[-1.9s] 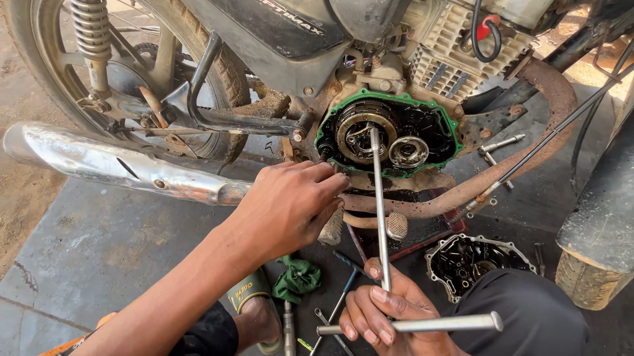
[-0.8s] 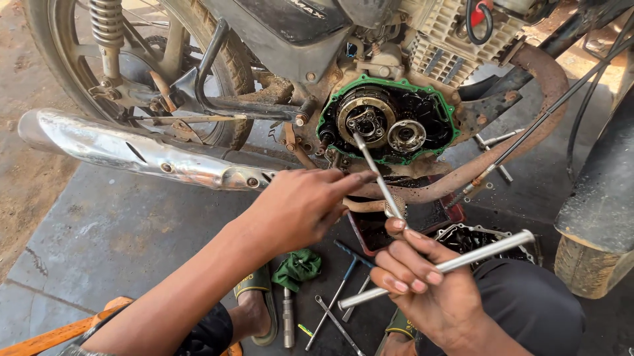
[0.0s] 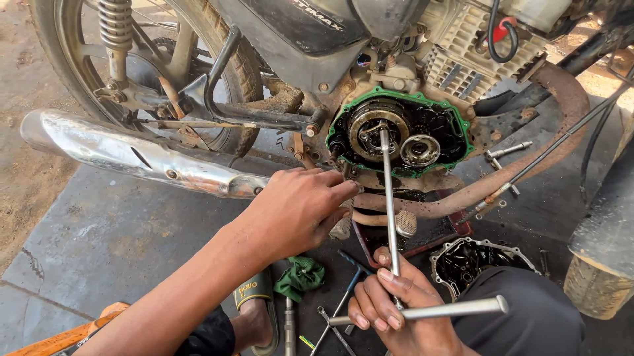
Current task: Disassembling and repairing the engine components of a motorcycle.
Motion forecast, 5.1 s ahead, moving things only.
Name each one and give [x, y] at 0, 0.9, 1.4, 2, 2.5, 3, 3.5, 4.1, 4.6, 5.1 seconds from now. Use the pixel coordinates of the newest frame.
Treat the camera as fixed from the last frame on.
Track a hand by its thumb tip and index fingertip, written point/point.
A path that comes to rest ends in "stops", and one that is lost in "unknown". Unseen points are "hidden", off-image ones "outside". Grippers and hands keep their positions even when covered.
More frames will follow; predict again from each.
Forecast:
silver T-handle socket wrench: [391, 229] [371, 188] [365, 200] [368, 216] [363, 217] [368, 223] [380, 223] [365, 219] [371, 225] [379, 226]
left hand: [344, 214]/[347, 194] [397, 283]/[424, 223] [349, 201]/[311, 123] [375, 307]/[384, 222] [384, 240]/[378, 198] [422, 274]/[443, 244] [402, 318]/[417, 281] [426, 325]/[475, 320] [398, 302]/[428, 289] [378, 307]/[370, 292]
right hand: [386, 268]/[373, 259] [371, 233]/[345, 226] [362, 268]/[328, 288] [413, 318]/[418, 288] [442, 234]/[443, 215] [359, 282]/[357, 261] [370, 293]/[365, 269] [367, 292]/[362, 267] [367, 288]/[371, 272] [367, 282]/[365, 260]

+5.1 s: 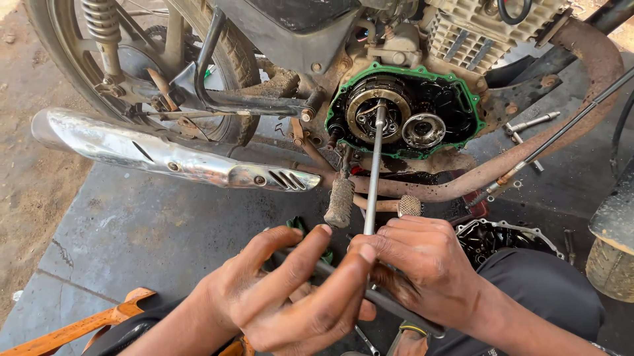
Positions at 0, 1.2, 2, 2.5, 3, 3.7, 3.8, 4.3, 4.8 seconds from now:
silver T-handle socket wrench: [371, 208] [353, 206] [355, 214] [360, 213] [373, 208] [362, 200] [353, 204] [347, 200] [369, 207]
left hand: [364, 293]/[355, 278] [342, 250]/[329, 190] [268, 223]/[300, 197] [315, 203]/[338, 201] [318, 237]/[329, 200] [423, 320]/[436, 301] [424, 306]/[439, 286] [281, 154]/[290, 118] [297, 213]/[292, 181]
right hand: [363, 266]/[359, 243] [349, 276]/[336, 218] [435, 302]/[417, 290] [353, 314]/[350, 272] [408, 286]/[416, 277] [236, 242]/[232, 220] [297, 153]/[281, 134] [370, 228]/[339, 209] [416, 200]/[372, 214]

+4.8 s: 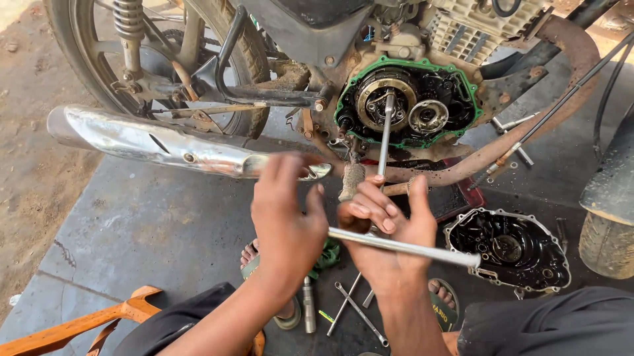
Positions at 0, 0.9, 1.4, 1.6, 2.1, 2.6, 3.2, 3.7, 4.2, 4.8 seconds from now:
silver T-handle socket wrench: [381, 178] [365, 171] [369, 231] [368, 165] [392, 163] [354, 164] [363, 161] [348, 163] [361, 167] [348, 161]
left hand: [315, 188]/[311, 156] [466, 307]/[464, 266] [414, 94]/[421, 81] [336, 107]/[325, 99] [447, 254]/[482, 244] [461, 211]/[467, 184] [334, 209]/[308, 136] [470, 275]/[492, 246] [368, 128]/[386, 103] [426, 272]/[463, 259]
right hand: [422, 172]/[385, 182] [369, 133]/[362, 144] [375, 161]/[357, 144] [381, 150]/[373, 149] [413, 135]/[394, 126] [360, 154]/[348, 154] [376, 147]/[362, 146] [354, 148]/[340, 151] [367, 167]/[350, 160] [358, 146]/[348, 144]

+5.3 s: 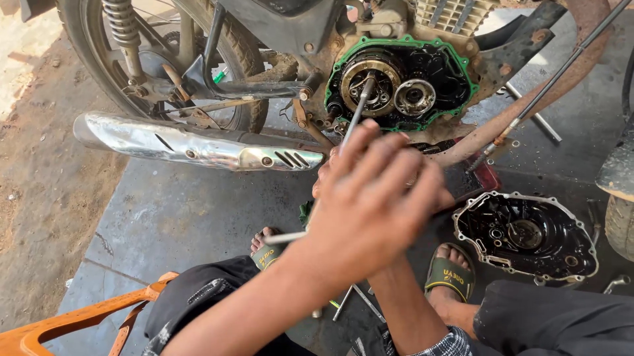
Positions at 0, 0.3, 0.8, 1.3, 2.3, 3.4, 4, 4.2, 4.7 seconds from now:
silver T-handle socket wrench: [345, 146] [350, 167] [341, 179] [338, 189] [336, 187] [336, 187] [335, 188] [334, 185] [338, 190]
left hand: [441, 196]/[429, 170] [326, 136]/[324, 125] [310, 173]/[292, 145] [312, 182]/[301, 150] [340, 278]/[287, 261] [325, 215]/[305, 247] [300, 287]/[264, 277] [300, 255]/[335, 206] [346, 236]/[319, 192]
right hand: [350, 171]/[334, 157] [353, 165]/[343, 161] [337, 179]/[334, 175] [331, 191]/[324, 188] [342, 185]/[333, 181] [346, 180]/[329, 191] [338, 187]/[325, 199] [338, 194]/[325, 194] [347, 183]/[329, 199]

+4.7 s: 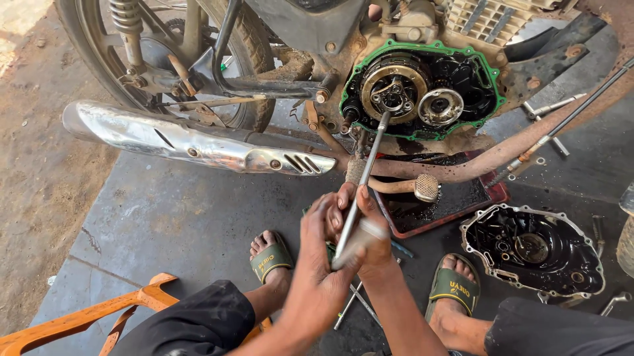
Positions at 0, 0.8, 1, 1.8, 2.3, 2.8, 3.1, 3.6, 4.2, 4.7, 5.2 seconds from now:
silver T-handle socket wrench: [358, 198] [361, 194] [363, 194] [389, 201] [370, 181] [372, 202] [366, 204] [361, 203] [362, 189] [354, 191] [360, 187]
left hand: [369, 249]/[338, 199] [336, 197]/[325, 159] [333, 175]/[310, 133] [365, 257]/[346, 181] [398, 289]/[416, 273] [448, 312]/[447, 286] [466, 307]/[463, 279] [367, 162]/[365, 151] [313, 272]/[253, 219] [425, 270]/[435, 255] [390, 170]/[416, 134]
right hand: [367, 189]/[346, 206] [373, 211]/[336, 193] [345, 234]/[326, 224] [454, 218]/[446, 219] [382, 172]/[374, 168] [384, 201]/[359, 210] [358, 203]/[345, 208] [355, 207]/[341, 202] [375, 192]/[360, 197] [351, 184]/[345, 197] [345, 198]/[355, 187]

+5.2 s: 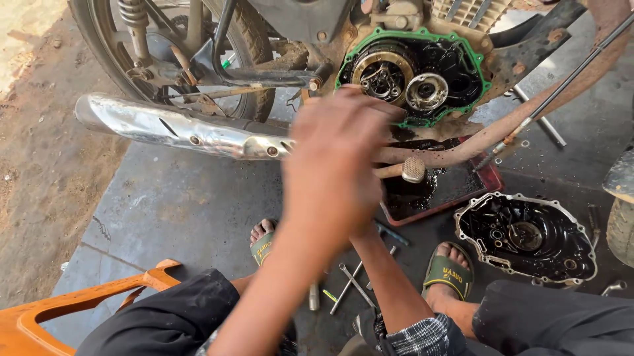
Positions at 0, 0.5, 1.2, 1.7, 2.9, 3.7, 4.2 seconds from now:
silver T-handle socket wrench: [344, 169] [351, 165] [353, 155] [343, 175] [339, 173] [333, 174] [334, 168]
left hand: [365, 146]/[387, 111] [262, 237]/[246, 199] [357, 143]/[333, 114] [222, 158]/[259, 141] [243, 132]/[262, 120] [281, 127]/[264, 110] [240, 139]/[260, 130]
right hand: [330, 180]/[342, 172] [343, 172]/[337, 185] [337, 178]/[335, 194] [335, 170]/[336, 185] [325, 163]/[329, 180] [319, 167]/[324, 183] [325, 151]/[327, 169]

